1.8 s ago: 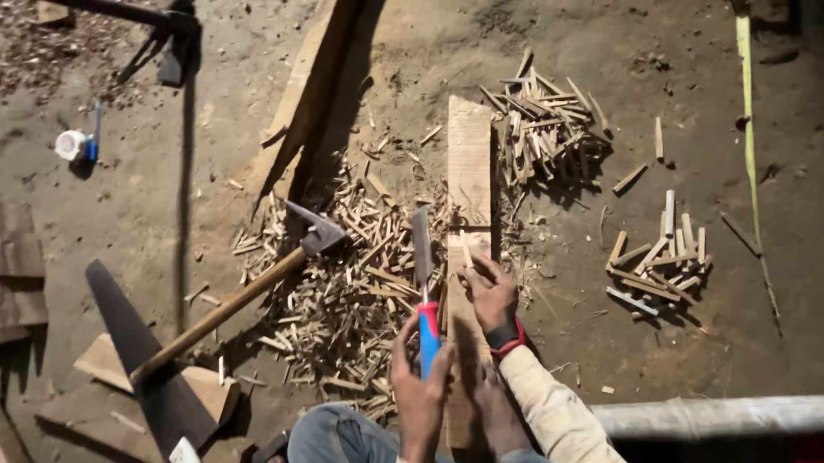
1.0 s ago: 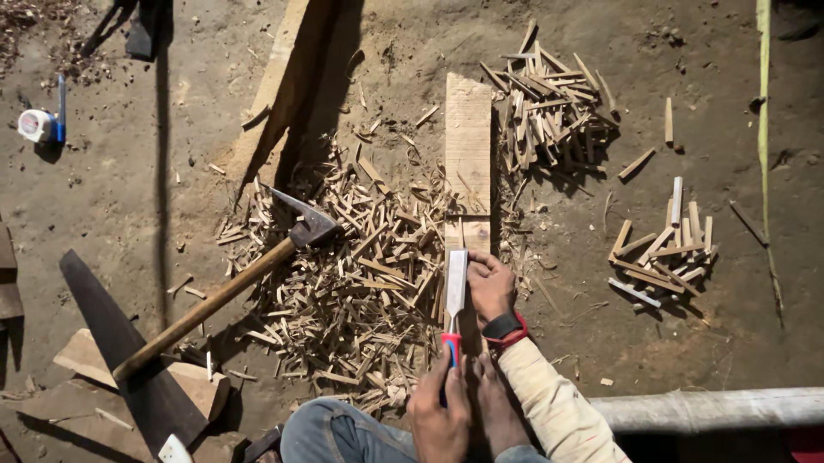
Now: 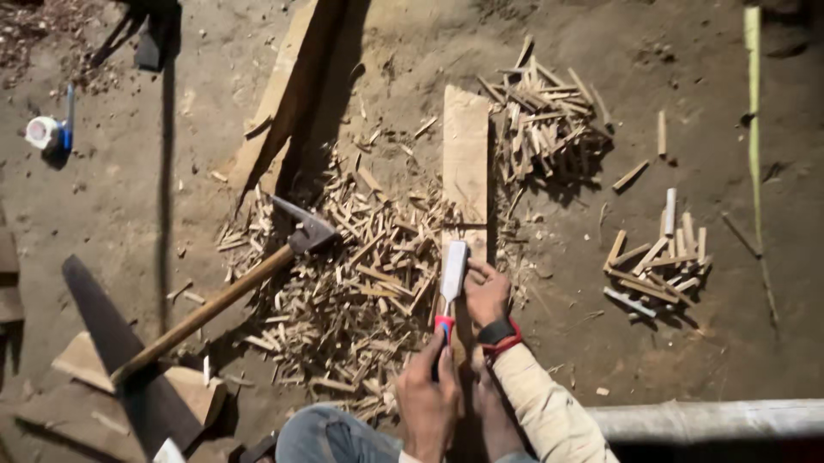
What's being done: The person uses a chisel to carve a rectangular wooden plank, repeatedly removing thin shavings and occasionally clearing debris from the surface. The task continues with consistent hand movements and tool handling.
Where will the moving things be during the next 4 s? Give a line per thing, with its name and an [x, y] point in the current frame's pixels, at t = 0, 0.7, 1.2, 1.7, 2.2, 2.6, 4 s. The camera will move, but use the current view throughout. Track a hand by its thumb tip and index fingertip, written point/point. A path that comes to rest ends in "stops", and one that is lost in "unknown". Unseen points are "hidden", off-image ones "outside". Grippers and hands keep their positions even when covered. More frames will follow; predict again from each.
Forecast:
chisel with blue and red handle: [447, 309] [450, 309] [448, 317] [428, 297] [439, 348] [438, 348] [446, 348]
small wooden peg: [462, 244] [460, 244] [461, 244] [462, 253] [478, 257] [536, 220] [597, 156]
left hand: [446, 351]/[438, 330] [449, 348]/[443, 328] [449, 349]/[443, 326] [429, 341]/[420, 319] [447, 393]/[430, 370] [443, 390]/[425, 365] [453, 389]/[433, 365]
right hand: [463, 264]/[465, 249] [457, 256]/[459, 243] [457, 247]/[458, 235] [465, 257]/[464, 246] [488, 271]/[487, 260] [545, 246]/[542, 235] [516, 268]/[504, 255]

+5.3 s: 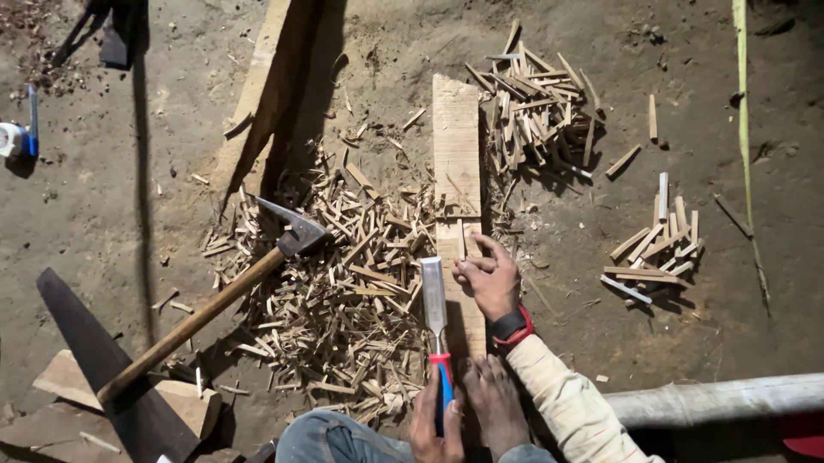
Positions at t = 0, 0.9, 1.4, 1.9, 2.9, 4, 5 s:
chisel with blue and red handle: [438, 343] [454, 286] [456, 282] [453, 304] [454, 283] [417, 317] [451, 335]
left hand: [450, 402]/[431, 369] [459, 336]/[449, 313] [460, 322]/[450, 306] [457, 345]/[448, 324] [458, 327]/[449, 304] [424, 362]/[415, 338] [455, 384]/[444, 356]
right hand: [464, 263]/[474, 238] [467, 265]/[480, 235] [469, 265]/[478, 234] [463, 256]/[477, 234] [458, 245]/[478, 221] [465, 253]/[465, 236] [461, 259]/[482, 225]

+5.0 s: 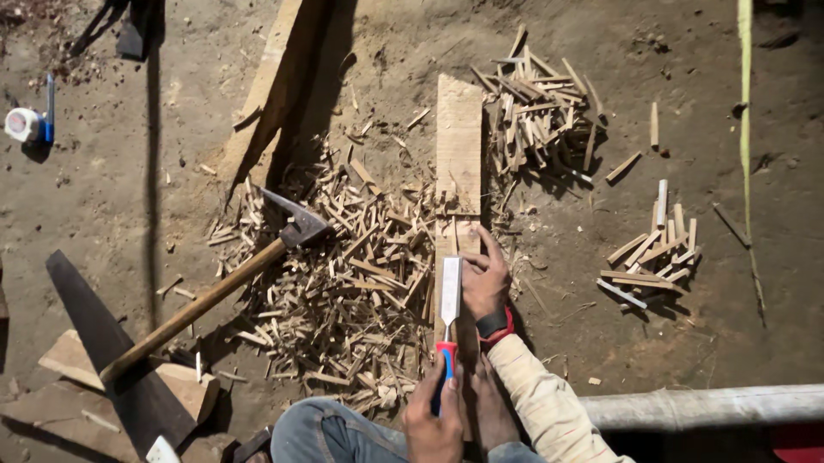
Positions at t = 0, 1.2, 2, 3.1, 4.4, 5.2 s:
chisel with blue and red handle: [447, 333] [449, 298] [445, 309] [453, 322] [436, 337] [429, 339]
small wooden peg: [455, 239] [455, 237] [468, 233] [458, 239] [472, 239] hidden
left hand: [449, 381]/[439, 353] [451, 333]/[442, 314] [446, 354]/[436, 330] [448, 355]/[442, 334] [438, 380]/[424, 358] [436, 376]/[419, 355]
right hand: [460, 259]/[482, 226] [458, 257]/[479, 228] [480, 246]/[483, 231] [462, 246]/[450, 243] [484, 256]/[475, 256] [649, 193]/[671, 172]

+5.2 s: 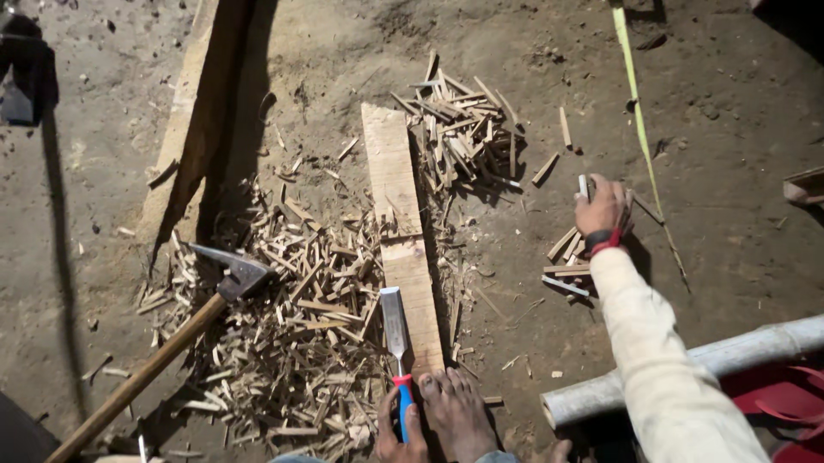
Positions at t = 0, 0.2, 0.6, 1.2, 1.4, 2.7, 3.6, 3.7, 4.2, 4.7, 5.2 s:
chisel with blue and red handle: [399, 365] [400, 367] [403, 365] [411, 362] [411, 361] [411, 359] [407, 343] [404, 326] [410, 325] [406, 297] [387, 312]
small pale wooden peg: [583, 190] [578, 186] [509, 244] [438, 272] [430, 253] [408, 259] stops
left hand: [412, 402]/[392, 384] [412, 404]/[393, 385] [415, 403]/[394, 385] [422, 402]/[404, 384] [422, 402]/[404, 385] [422, 413]/[404, 388] [419, 389]/[403, 367] [418, 373]/[401, 353] [422, 364]/[408, 348] [415, 341]/[403, 325] [391, 358]/[380, 336]
right hand: [576, 188]/[590, 166] [570, 184]/[576, 163] [514, 245]/[521, 212] [454, 262]/[454, 242] [453, 257]/[454, 246] [414, 281]/[438, 244] [412, 284]/[438, 241] [413, 282]/[438, 240] [410, 285]/[437, 241] [414, 279]/[437, 229] [406, 272]/[422, 240]

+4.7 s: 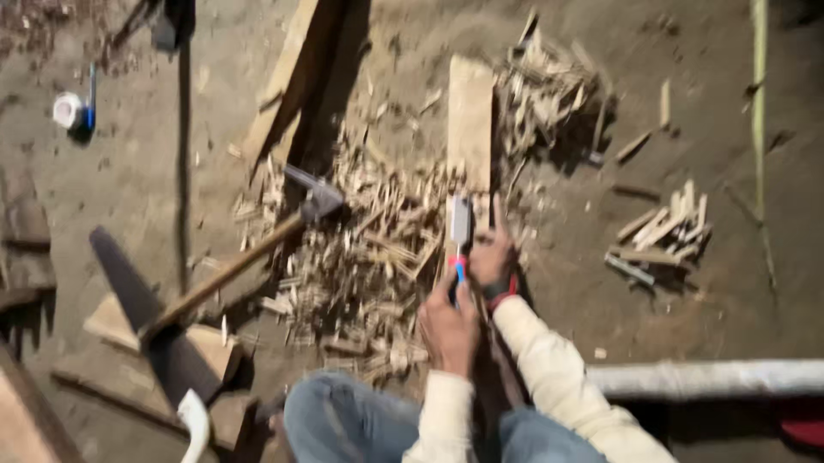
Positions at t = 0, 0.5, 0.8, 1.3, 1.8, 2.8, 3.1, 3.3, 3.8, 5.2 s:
chisel with blue and red handle: [460, 251] [439, 261] [423, 295] [448, 290] [458, 314] [456, 312] [457, 274] [453, 273] [455, 257] [454, 247]
left hand: [461, 292]/[452, 277] [436, 303]/[428, 282] [427, 336]/[417, 316] [452, 342]/[440, 308] [461, 365]/[447, 336] [461, 361]/[449, 337] [464, 308]/[454, 293] [455, 311]/[445, 292] [457, 298]/[447, 283] [452, 280]/[442, 265]
right hand: [469, 239]/[501, 195] [463, 232]/[484, 204] [470, 237]/[471, 221] [469, 240]/[471, 217] [474, 243]/[491, 209] [468, 242]/[491, 210] [468, 238]/[497, 204] [466, 238]/[495, 203] [467, 243]/[500, 206] [469, 239]/[493, 205]

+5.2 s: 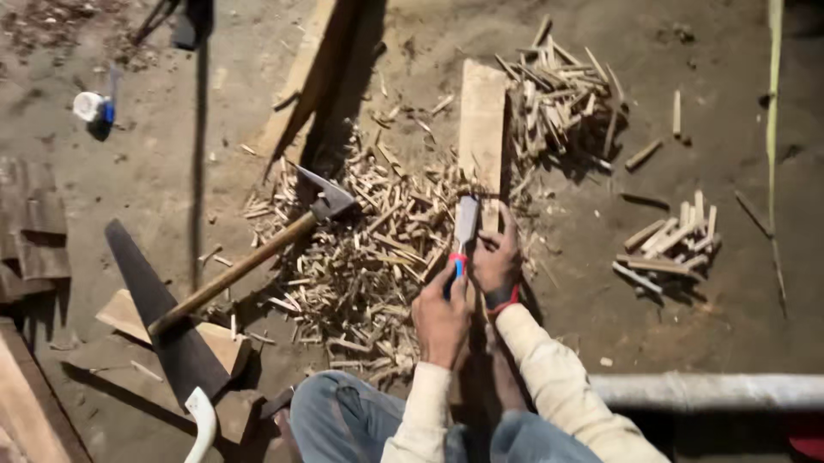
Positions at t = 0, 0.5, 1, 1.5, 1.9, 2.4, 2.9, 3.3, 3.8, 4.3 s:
chisel with blue and red handle: [461, 250] [436, 294] [453, 299] [461, 310] [461, 313] [462, 310] [461, 309] [463, 266] [424, 258] [462, 279]
left hand: [458, 282]/[449, 267] [437, 335]/[427, 313] [459, 354]/[444, 320] [463, 361]/[452, 334] [466, 360]/[456, 337] [468, 353]/[457, 335] [466, 352]/[455, 336] [466, 306]/[456, 290] [432, 311]/[419, 290] [455, 316]/[449, 292]
right hand: [475, 242]/[501, 209] [481, 237]/[483, 220] [475, 242]/[479, 223] [477, 245]/[502, 213] [476, 246]/[500, 214] [476, 242]/[499, 212] [475, 242]/[498, 211] [475, 244]/[500, 214] [467, 240]/[484, 219] [477, 242]/[481, 234]

